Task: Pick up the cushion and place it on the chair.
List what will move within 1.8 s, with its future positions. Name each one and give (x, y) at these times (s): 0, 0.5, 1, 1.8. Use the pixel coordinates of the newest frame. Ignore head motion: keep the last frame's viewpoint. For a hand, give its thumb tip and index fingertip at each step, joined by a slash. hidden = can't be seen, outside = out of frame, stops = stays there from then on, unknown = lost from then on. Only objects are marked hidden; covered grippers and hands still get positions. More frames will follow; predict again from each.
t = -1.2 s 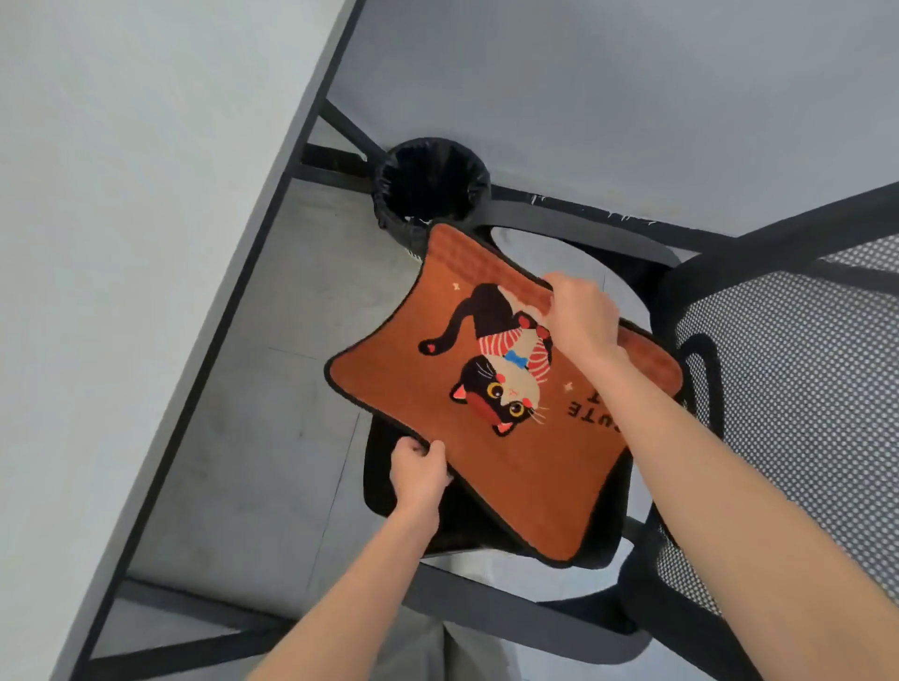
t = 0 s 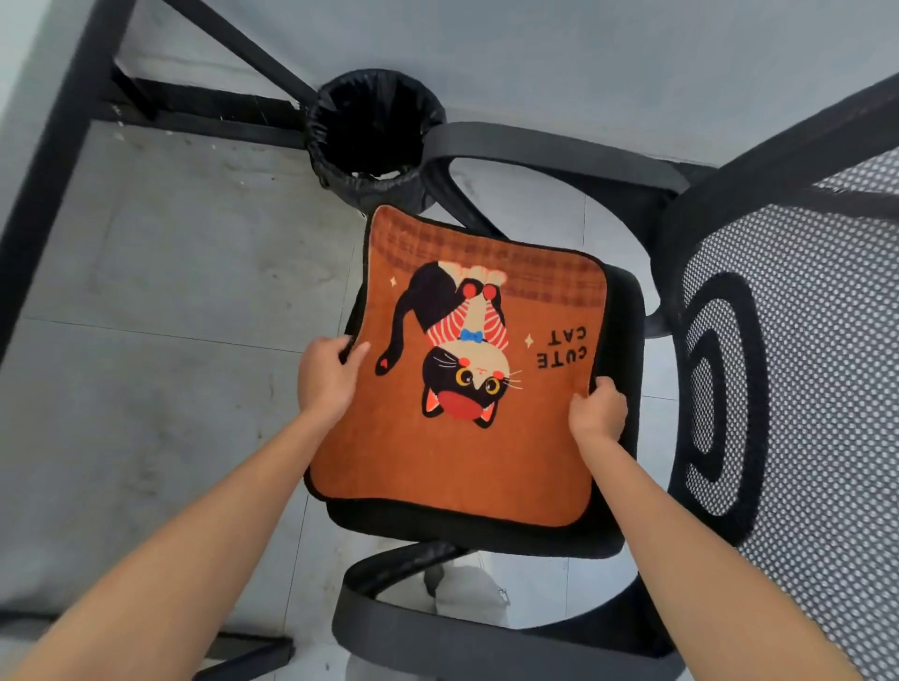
orange cat-print cushion: (468, 372) (494, 380) (481, 379) (490, 389)
left hand: (363, 334)/(354, 352) (463, 472)/(467, 477) (357, 403)/(346, 388) (345, 425)/(337, 399)
right hand: (583, 390)/(591, 385) (584, 258)/(555, 229) (579, 426)/(603, 394) (616, 439)/(638, 407)

